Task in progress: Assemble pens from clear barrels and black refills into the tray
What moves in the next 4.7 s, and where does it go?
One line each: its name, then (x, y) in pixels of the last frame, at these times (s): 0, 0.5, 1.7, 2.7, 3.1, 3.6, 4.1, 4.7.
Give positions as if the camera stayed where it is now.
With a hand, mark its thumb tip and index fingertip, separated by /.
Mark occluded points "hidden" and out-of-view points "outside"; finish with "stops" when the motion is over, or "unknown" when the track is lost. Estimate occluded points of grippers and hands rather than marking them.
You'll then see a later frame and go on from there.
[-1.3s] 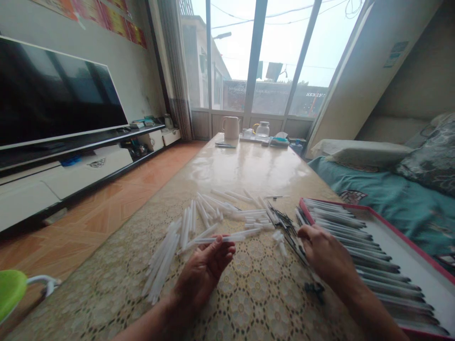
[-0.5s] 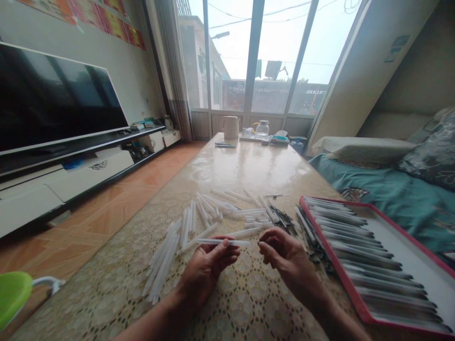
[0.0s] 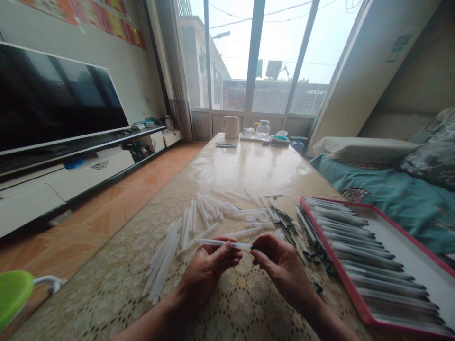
clear pen barrel: (225, 243) (227, 245) (227, 246) (249, 228) (252, 226) (254, 228) (248, 243) (243, 250)
left hand: (231, 245)/(235, 243) (232, 245)/(236, 243) (235, 246)/(238, 246) (247, 271)/(244, 258) (223, 223)/(228, 228) (224, 214)/(225, 212) (221, 233)/(218, 235) (232, 243)/(230, 247)
right hand: (252, 250)/(255, 251) (253, 249)/(254, 254) (255, 249)/(257, 269) (261, 243)/(258, 250) (262, 240)/(260, 247) (265, 242)/(263, 246) (267, 256)/(268, 259) (256, 257)/(259, 260)

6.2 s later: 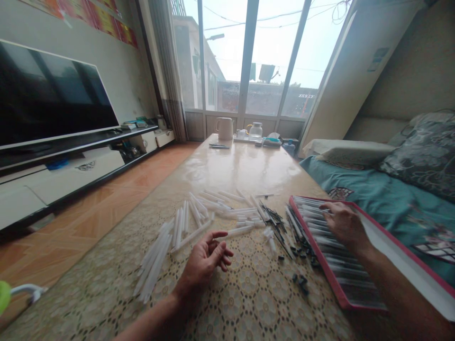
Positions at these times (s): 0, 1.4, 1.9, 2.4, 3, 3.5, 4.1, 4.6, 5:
clear pen barrel: (238, 230) (218, 240) (214, 238) (213, 238) (203, 233) (220, 242) (214, 238) stops
black pen refill: hidden hidden hidden hidden (239, 239) (226, 244) hidden hidden hidden
left hand: (229, 241)/(228, 235) (224, 240)/(229, 239) (219, 234)/(221, 238) (218, 235)/(219, 237) (206, 230)/(206, 233) (223, 242)/(223, 242) (216, 239)/(213, 235) stops
right hand: (322, 213)/(318, 209) (254, 236)/(252, 239) (289, 231)/(290, 231) (290, 230)/(290, 233) (254, 246)/(253, 251) (252, 244)/(243, 239) (279, 223)/(276, 222) (243, 247)/(242, 243) (244, 246)/(244, 244)

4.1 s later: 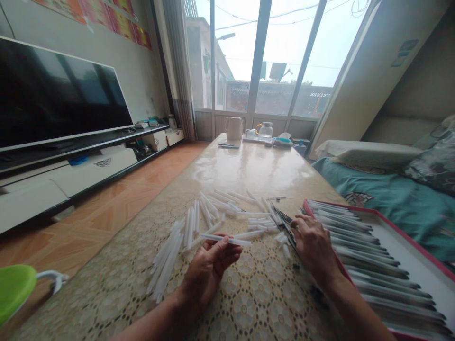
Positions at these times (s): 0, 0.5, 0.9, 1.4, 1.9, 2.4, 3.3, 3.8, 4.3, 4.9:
clear pen barrel: (226, 240) (228, 240) (229, 240) (231, 242) (231, 243) (232, 243) (233, 244) (234, 247) (276, 215) (269, 222)
left hand: (229, 241)/(225, 237) (231, 240)/(228, 238) (231, 240)/(228, 238) (233, 242)/(232, 240) (235, 242)/(235, 241) (235, 242)/(236, 241) (238, 244)/(238, 243) (244, 251)/(246, 248) (256, 249)/(265, 248) (246, 222)/(250, 218)
right hand: (294, 228)/(290, 227) (256, 251)/(256, 247) (257, 251)/(257, 248) (257, 249)/(257, 254) (260, 249)/(259, 264) (259, 248)/(257, 261) (261, 248)/(263, 269) (255, 254)/(253, 257) (284, 232)/(280, 228) (283, 238)/(279, 233)

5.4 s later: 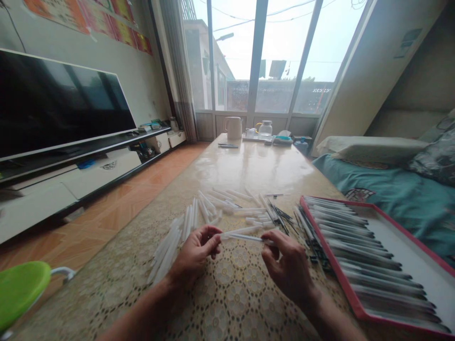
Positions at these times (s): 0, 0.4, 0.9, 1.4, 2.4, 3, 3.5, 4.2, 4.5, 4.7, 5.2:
clear pen barrel: (245, 238) (241, 241) (239, 248) (249, 229) hidden hidden hidden hidden hidden hidden hidden
clear pen barrel: (240, 230) (240, 230) (240, 230) (240, 230) (240, 230) (231, 222) (212, 233) (205, 227) stops
left hand: (223, 236)/(222, 236) (225, 238)/(225, 239) (230, 244)/(229, 245) (229, 238)/(226, 222) (232, 240)/(232, 239) (235, 247)/(236, 243) (220, 231)/(220, 232) (211, 225)/(212, 228) (215, 228)/(215, 229) (218, 230)/(217, 229) (213, 229)/(213, 227)
right hand: (268, 248)/(262, 244) (260, 250)/(254, 248) (251, 253)/(252, 259) (264, 238)/(260, 242) (332, 227)/(326, 222) (255, 228)/(250, 228) (289, 230)/(290, 231) (259, 246)/(261, 252) (255, 246)/(257, 252) (253, 246)/(255, 248) (287, 222)/(286, 221)

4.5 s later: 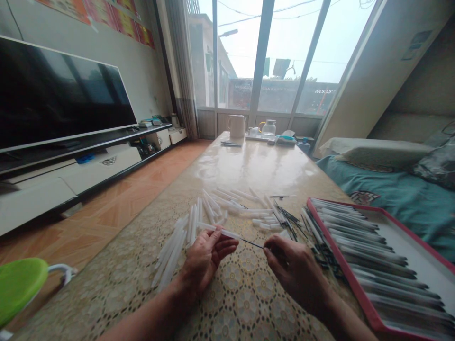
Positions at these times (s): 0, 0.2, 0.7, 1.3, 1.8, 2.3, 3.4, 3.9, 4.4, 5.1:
clear pen barrel: (219, 231) (220, 231) (220, 229) (220, 231) (223, 233) (227, 233) (230, 235) (232, 236) stops
small black pen plug: hidden hidden hidden hidden hidden (262, 239) (256, 244) stops
left hand: (222, 230)/(222, 231) (226, 232)/(225, 230) (221, 231)/(221, 228) (226, 234)/(226, 231) (227, 234)/(228, 231) (230, 235)/(230, 233) (233, 236)/(233, 235) (234, 238)/(235, 237) stops
right hand: (266, 250)/(267, 256) (264, 250)/(266, 252) (297, 225)/(295, 223) (292, 228)/(289, 223) (288, 228)/(286, 228) (265, 235)/(264, 241) (254, 248)/(257, 248) (255, 244)/(256, 250) (259, 243)/(261, 266) (258, 245)/(257, 255)

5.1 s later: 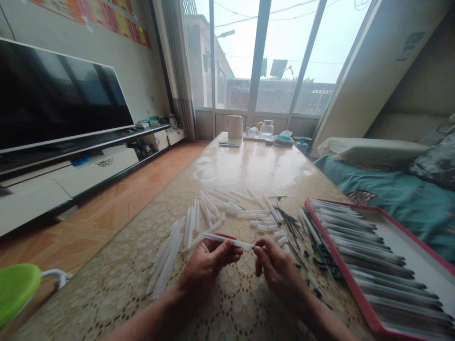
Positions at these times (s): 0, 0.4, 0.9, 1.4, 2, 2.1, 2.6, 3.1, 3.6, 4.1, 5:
clear pen barrel: (229, 241) (229, 242) (229, 242) (229, 245) (258, 223) (260, 224) (261, 225) (261, 223) (253, 242) (246, 244) (244, 256)
left hand: (233, 241)/(233, 240) (234, 242)/(235, 241) (233, 241)/(234, 240) (239, 248)/(240, 246) (230, 225)/(234, 223) (230, 219)/(232, 215) (223, 215)/(231, 215) (228, 214)/(234, 219) (220, 235)/(216, 235) (227, 237)/(223, 238) (235, 251)/(232, 251)
right hand: (255, 248)/(255, 258) (256, 246)/(256, 262) (255, 247)/(253, 257) (253, 254)/(249, 247) (269, 239)/(266, 240) (270, 239)/(267, 239) (271, 240)/(270, 241) (273, 238)/(271, 237) (272, 252)/(271, 253) (268, 253)/(267, 253) (256, 259)/(257, 278)

